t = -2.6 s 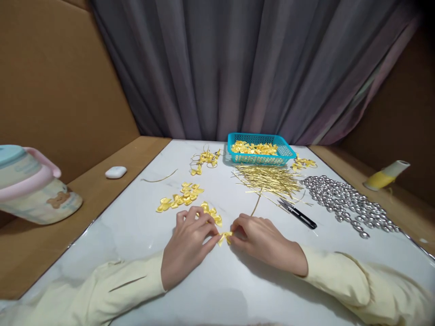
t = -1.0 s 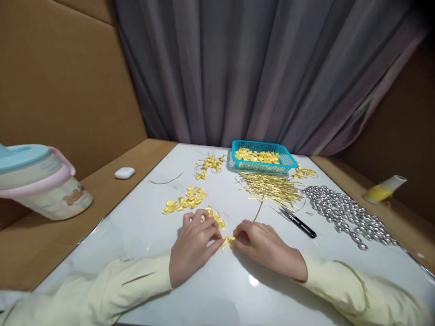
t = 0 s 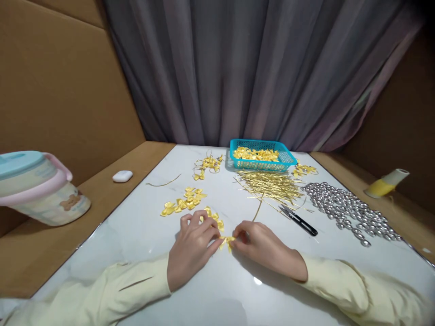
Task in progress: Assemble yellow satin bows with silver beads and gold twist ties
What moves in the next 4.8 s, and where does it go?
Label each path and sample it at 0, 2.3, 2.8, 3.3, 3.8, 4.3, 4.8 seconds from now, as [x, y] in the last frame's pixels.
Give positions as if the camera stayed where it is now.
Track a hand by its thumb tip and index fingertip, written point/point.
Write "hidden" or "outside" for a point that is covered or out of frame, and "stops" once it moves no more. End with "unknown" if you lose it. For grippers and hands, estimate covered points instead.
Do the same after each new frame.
yellow satin bow: [227, 242] [199, 231] stops
yellow satin bow: hidden [187, 191] [187, 189] [206, 180] [253, 236] [248, 248] [249, 244]
left hand: [221, 237]/[219, 241] [184, 187]/[191, 185] [187, 191]/[190, 189] [209, 178]/[207, 183] [255, 231]/[254, 240] [245, 234]/[245, 243] [245, 245]/[243, 248]

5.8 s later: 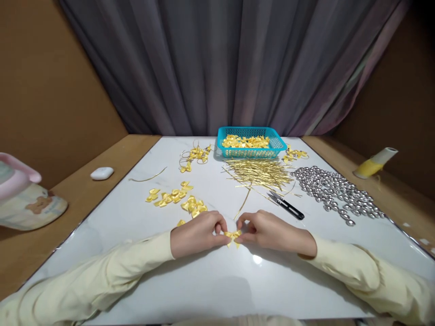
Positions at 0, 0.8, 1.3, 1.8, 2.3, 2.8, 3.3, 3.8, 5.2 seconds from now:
right hand: [239, 240]/[240, 233] [238, 238]/[244, 233] [236, 238]/[236, 225] [237, 242]/[239, 229] [237, 242]/[241, 231] [243, 238]/[243, 233] stops

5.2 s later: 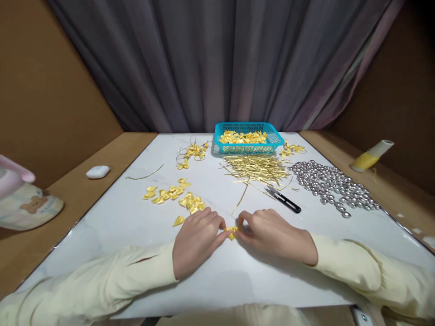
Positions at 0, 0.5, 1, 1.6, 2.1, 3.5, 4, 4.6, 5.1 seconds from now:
right hand: [239, 231]/[242, 227] [239, 230]/[243, 227] [240, 223]/[257, 230] [236, 226]/[231, 222] [242, 228]/[238, 226] [241, 226]/[241, 226] [240, 231]/[243, 229] stops

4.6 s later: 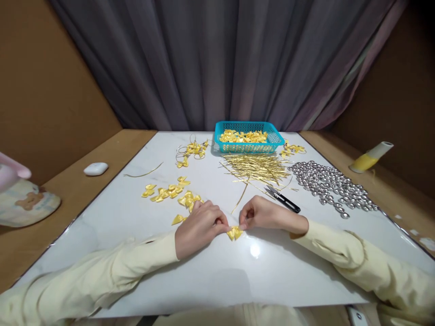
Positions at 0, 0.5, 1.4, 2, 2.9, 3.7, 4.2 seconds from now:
yellow satin bow: [235, 233] [235, 234] [229, 231] [232, 228] [233, 228] [215, 214] [209, 212]
left hand: [232, 228]/[226, 231] [233, 227]/[225, 232] [234, 226]/[231, 231] [231, 226]/[230, 226] [230, 227]/[225, 228] [210, 212]/[207, 215] [170, 194]/[174, 191]
right hand: [240, 229]/[241, 230] [242, 229]/[241, 230] [239, 223]/[237, 226] [237, 225]/[241, 225] [235, 230]/[241, 223] [235, 222]/[230, 213] [236, 215]/[230, 210]

